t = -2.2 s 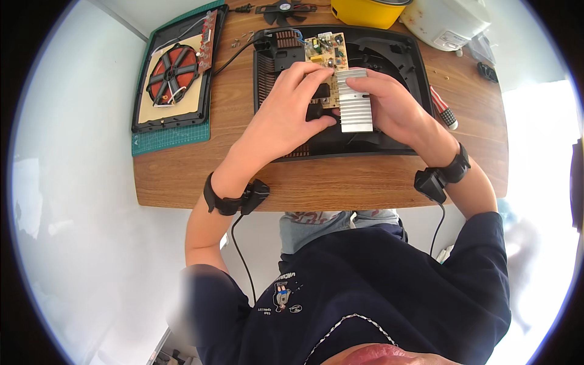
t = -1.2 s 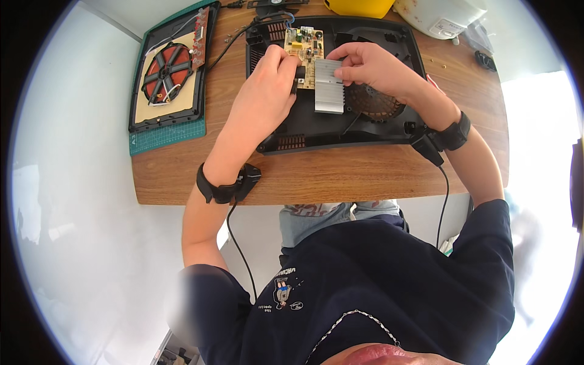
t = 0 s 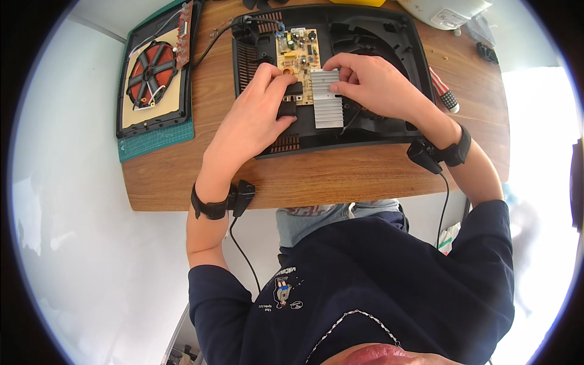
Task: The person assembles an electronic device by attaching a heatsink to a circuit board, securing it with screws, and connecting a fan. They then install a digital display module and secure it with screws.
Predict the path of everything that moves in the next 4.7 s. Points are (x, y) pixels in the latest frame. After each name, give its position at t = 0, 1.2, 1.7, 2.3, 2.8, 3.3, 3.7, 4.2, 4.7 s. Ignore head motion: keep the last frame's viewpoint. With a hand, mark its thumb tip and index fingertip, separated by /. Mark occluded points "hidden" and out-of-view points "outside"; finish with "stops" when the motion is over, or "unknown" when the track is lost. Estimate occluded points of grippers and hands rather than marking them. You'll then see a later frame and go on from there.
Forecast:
right hand: (335, 87)/(330, 69) (350, 98)/(337, 67) (357, 115)/(336, 71) (351, 108)/(339, 69) (350, 111)/(340, 72) (350, 109)/(338, 70) (351, 104)/(338, 68) (351, 94)/(340, 63) (352, 90)/(339, 61)

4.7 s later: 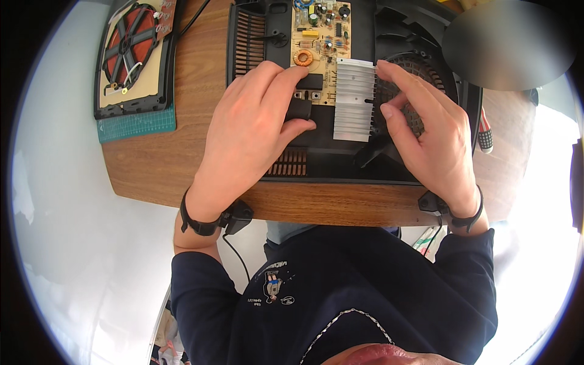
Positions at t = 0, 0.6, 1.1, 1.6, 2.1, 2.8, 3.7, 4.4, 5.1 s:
right hand: (390, 109)/(385, 67) (392, 111)/(388, 75) (398, 114)/(384, 66) (393, 112)/(381, 70) (399, 108)/(382, 68) (406, 114)/(388, 61) (405, 117)/(389, 63) (406, 117)/(386, 70) (401, 116)/(383, 68)

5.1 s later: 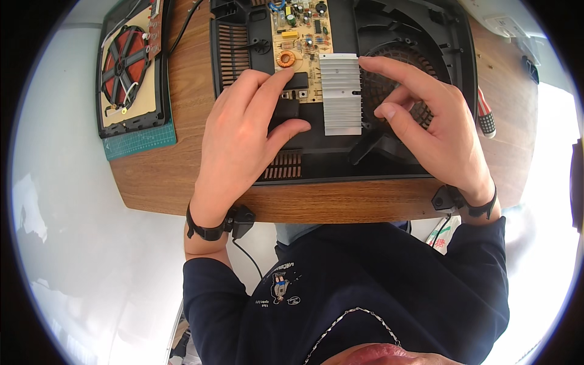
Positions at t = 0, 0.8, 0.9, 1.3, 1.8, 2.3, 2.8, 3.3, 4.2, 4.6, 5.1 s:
screwdriver with stars-and-stripes handle: (483, 104) (483, 104) (483, 104) (483, 104) (484, 101) (530, 105) (529, 95) (528, 95) hidden hidden hidden
left hand: (293, 123)/(290, 73) (293, 122)/(285, 73) (304, 121)/(290, 70) (309, 130)/(283, 67) (312, 105)/(296, 50) (478, 58)/(477, 47) (474, 42)/(472, 39) (471, 42)/(469, 42) unknown
right hand: (392, 108)/(367, 61) (448, 78)/(429, 37) (514, 68)/(507, 31) (504, 98)/(504, 87) (470, 102)/(475, 84) (513, 98)/(506, 86) (513, 86)/(507, 77) (513, 85)/(507, 77) unknown

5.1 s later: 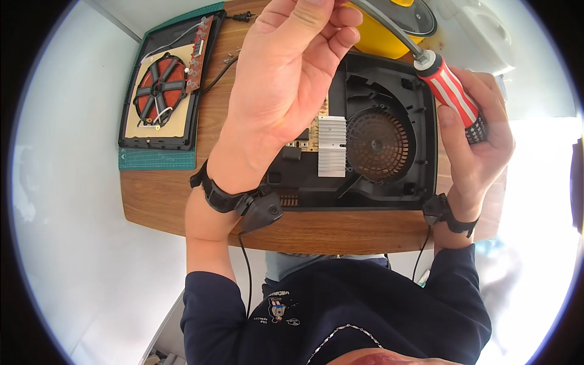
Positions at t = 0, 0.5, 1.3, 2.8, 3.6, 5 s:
circuit board with silver heatsink: (318, 124) (318, 124) (318, 124) (318, 124) (318, 124) (297, 128)
screwdriver with stars-and-stripes handle: (438, 78) (442, 86) (416, 63) (300, 129) (305, 125) (300, 129)
left hand: outside outside (294, 75)/(295, 67) (298, 130)/(302, 122) (298, 131)/(302, 123) (291, 160)/(301, 127)
right hand: (440, 107)/(449, 71) (468, 121)/(442, 81) (483, 95)/(522, 54) (315, 139)/(310, 61) (323, 139)/(296, 71) (314, 141)/(312, 63)

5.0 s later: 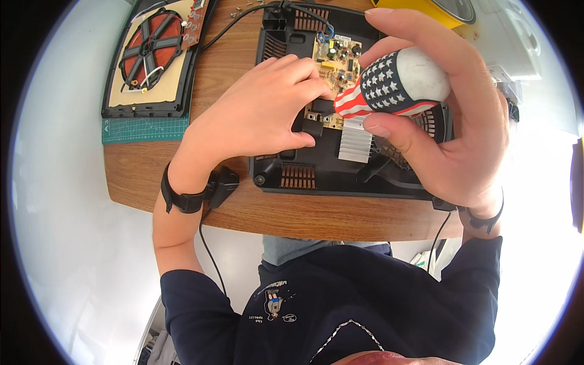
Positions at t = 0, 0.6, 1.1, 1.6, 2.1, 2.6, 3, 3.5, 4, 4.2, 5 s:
screwdriver with stars-and-stripes handle: (358, 98) (353, 99) (345, 103) (339, 102) (338, 112) (335, 113) (333, 107) (330, 118) (332, 111) (327, 106) (331, 105)
right hand: (360, 117)/(388, 9) (364, 114)/(384, 12) (361, 116)/(375, 17) (379, 120)/(344, 48) (354, 111)/(320, 53) (348, 105)/(302, 37) (350, 110)/(315, 40) (351, 133)/(303, 46) (356, 129)/(327, 38) (341, 121)/(310, 11) (357, 111)/(325, 11)

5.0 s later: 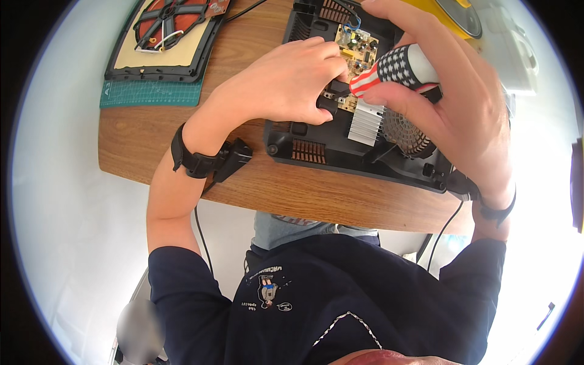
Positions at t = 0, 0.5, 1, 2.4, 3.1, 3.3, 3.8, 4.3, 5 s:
circuit board with silver heatsink: (351, 81) (351, 81) (351, 81) (363, 80) stops
screwdriver with stars-and-stripes handle: (370, 78) (374, 79) (456, 81) (469, 79) (463, 79) (464, 80) (460, 80) (457, 81) (464, 88)
left hand: (319, 108)/(328, 76) (319, 107)/(332, 74) (321, 108)/(337, 77) (342, 135)/(384, 87) stops
right hand: (388, 88)/(380, 6) (382, 82)/outside (509, 76)/(514, 53) (519, 82)/(518, 63) (515, 80)/(512, 61) (518, 74)/(511, 57) (514, 74)/(510, 59) (513, 75)/(508, 59) (514, 76)/(518, 60)

